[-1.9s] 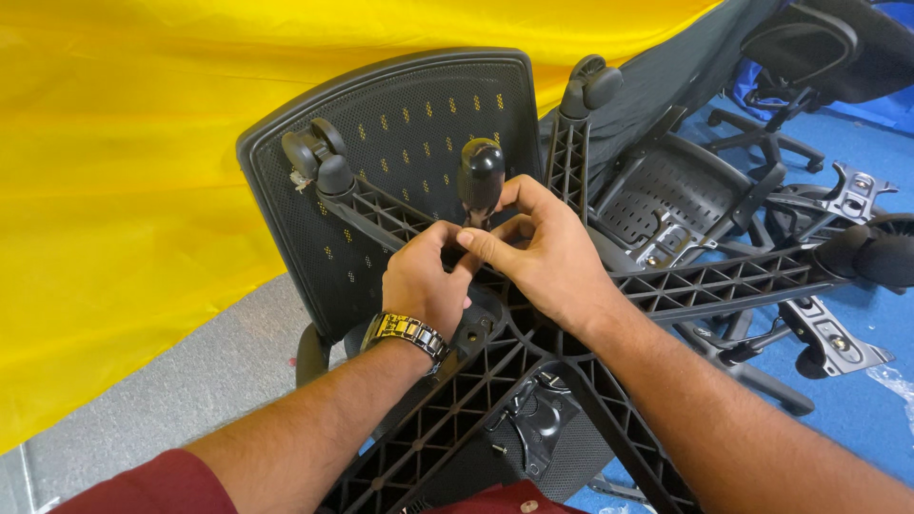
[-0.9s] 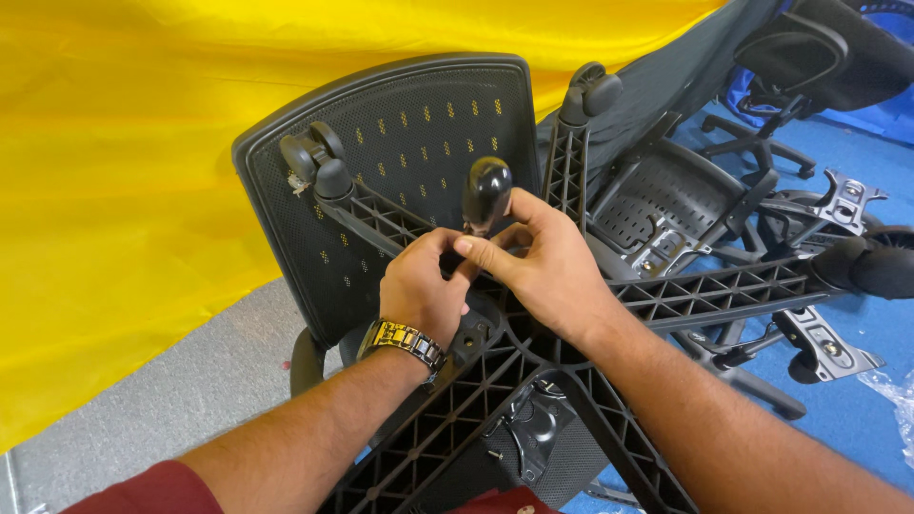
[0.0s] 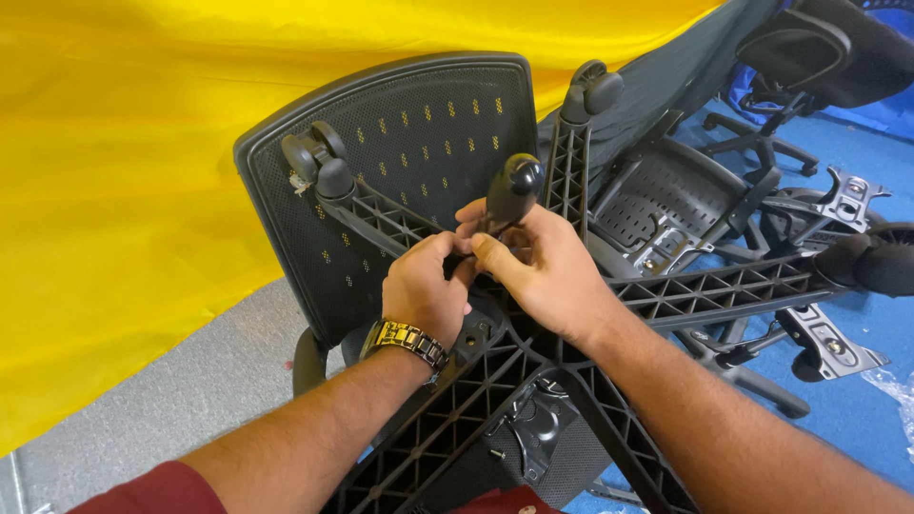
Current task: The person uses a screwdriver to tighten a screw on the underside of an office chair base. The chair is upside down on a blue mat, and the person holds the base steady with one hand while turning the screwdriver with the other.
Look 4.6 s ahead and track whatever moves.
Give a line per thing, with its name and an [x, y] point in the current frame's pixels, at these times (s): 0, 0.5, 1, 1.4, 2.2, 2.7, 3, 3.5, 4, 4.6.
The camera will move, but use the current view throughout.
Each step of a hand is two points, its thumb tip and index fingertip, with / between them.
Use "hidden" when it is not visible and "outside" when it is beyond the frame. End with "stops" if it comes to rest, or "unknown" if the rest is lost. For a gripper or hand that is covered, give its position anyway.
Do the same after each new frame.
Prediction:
black-handled screwdriver: [504, 210] [508, 213] [503, 215] [495, 209] [510, 212] [511, 210] [495, 197] [485, 199] [496, 201] [514, 210]
right hand: [476, 240]/[465, 218] [471, 246]/[481, 226] [470, 245]/[473, 231] [477, 241]/[469, 221] [472, 245]/[483, 221] [471, 246]/[483, 223] [484, 236]/[469, 209] [474, 235]/[465, 215] [471, 241]/[490, 223] [475, 243]/[488, 220]

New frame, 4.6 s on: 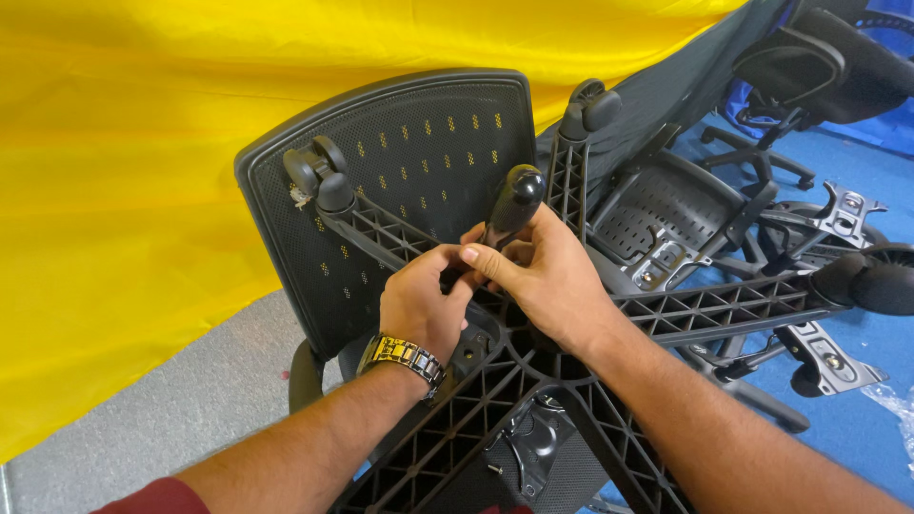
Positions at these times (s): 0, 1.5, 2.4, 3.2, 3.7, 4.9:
black-handled screwdriver: [507, 218] [483, 211] [499, 218] [478, 199] [492, 201] [484, 194]
right hand: [469, 252]/[481, 229] [471, 253]/[460, 235] [465, 253]/[467, 230] [469, 245]/[459, 218] [467, 244]/[470, 217] [464, 239]/[490, 229]

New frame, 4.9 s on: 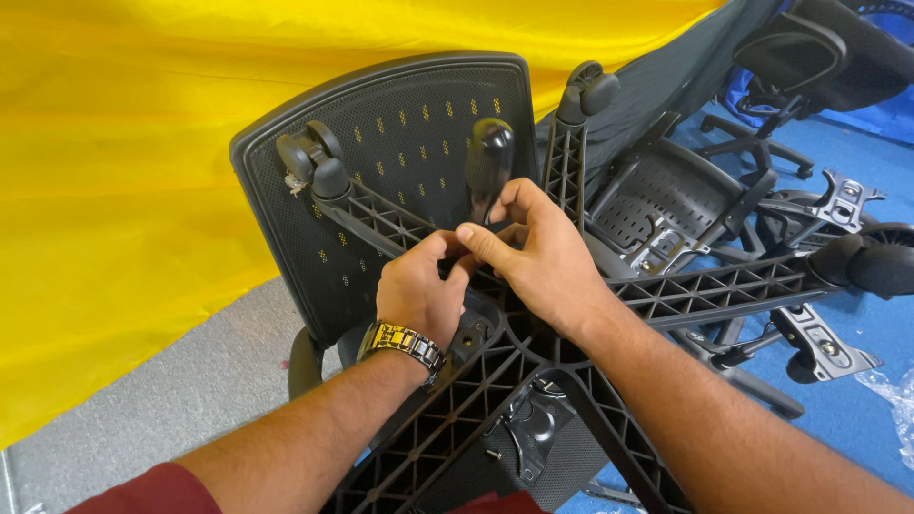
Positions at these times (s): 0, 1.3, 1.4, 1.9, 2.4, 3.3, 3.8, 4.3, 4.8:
black-handled screwdriver: [484, 186] [490, 202] [489, 201] [497, 205] [493, 197] [494, 199] [505, 199] [488, 163] [456, 159]
left hand: [476, 252]/[470, 243] [474, 257]/[471, 253] [475, 257]/[469, 251] [473, 258]/[464, 250] [480, 257]/[467, 250] [476, 262]/[472, 255] [474, 267]/[467, 265] [475, 240]/[470, 223] [475, 240]/[475, 235]
right hand: [464, 231]/[490, 221] [465, 241]/[455, 214] [470, 244]/[459, 215] [459, 243]/[470, 216] [464, 240]/[479, 220] [468, 243]/[473, 213] [465, 238]/[473, 222] [474, 210]/[457, 177] [455, 212]/[460, 191]

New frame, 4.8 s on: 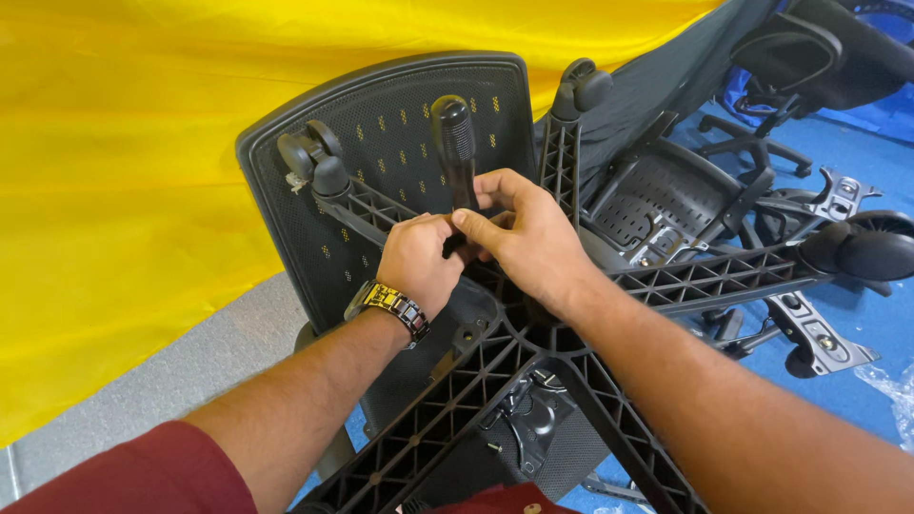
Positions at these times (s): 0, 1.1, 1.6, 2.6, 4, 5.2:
black-handled screwdriver: [460, 168] [476, 170] [477, 169] [462, 183] [472, 177] [482, 166]

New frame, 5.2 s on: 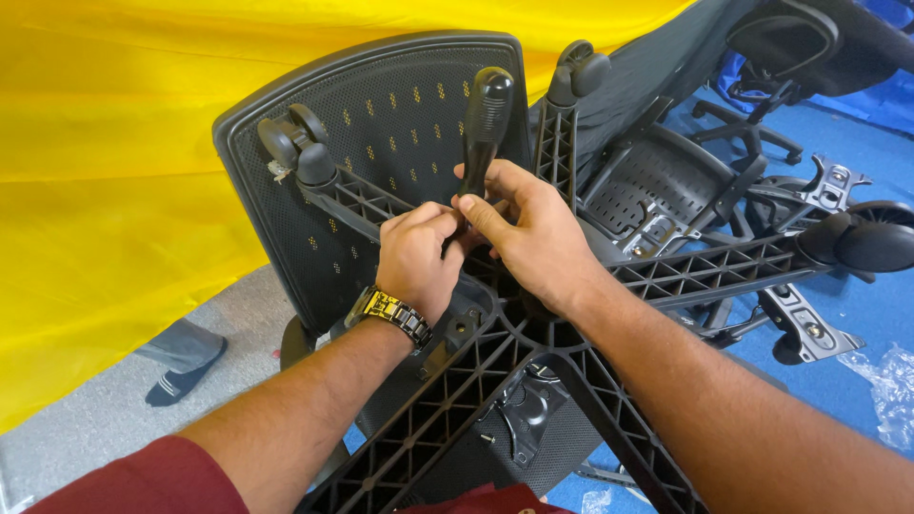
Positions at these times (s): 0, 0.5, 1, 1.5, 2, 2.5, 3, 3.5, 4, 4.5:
black-handled screwdriver: [478, 148] [473, 152] [465, 158] [464, 159] [456, 169] [459, 168] [470, 165] [482, 166] [472, 171] [464, 164]
right hand: [461, 208]/[458, 179] [461, 209]/[455, 183] [462, 218]/[456, 194] [461, 214]/[450, 196] [456, 220]/[451, 199] [451, 221]/[453, 195] [458, 222]/[457, 201] [455, 219]/[466, 194] [452, 221]/[469, 205] [455, 219]/[457, 195]

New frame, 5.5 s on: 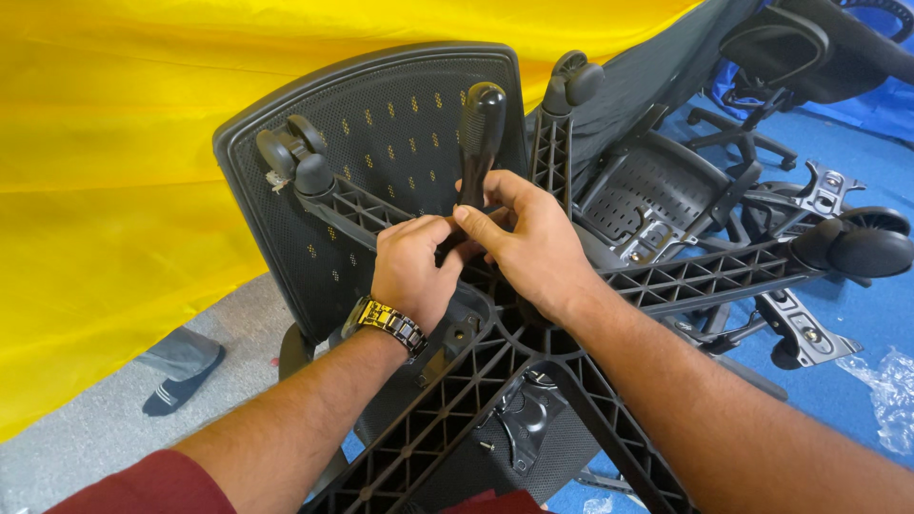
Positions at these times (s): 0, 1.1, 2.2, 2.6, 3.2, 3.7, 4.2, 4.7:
black-handled screwdriver: [476, 160] [457, 161] [452, 168] [468, 171] [471, 172] [455, 173] stops
right hand: [458, 214]/[458, 193] [459, 216]/[457, 193] [456, 221]/[450, 201] [447, 224]/[478, 207] [446, 224]/[481, 206] [447, 226]/[455, 206] [455, 220]/[447, 200] [448, 225]/[450, 196]

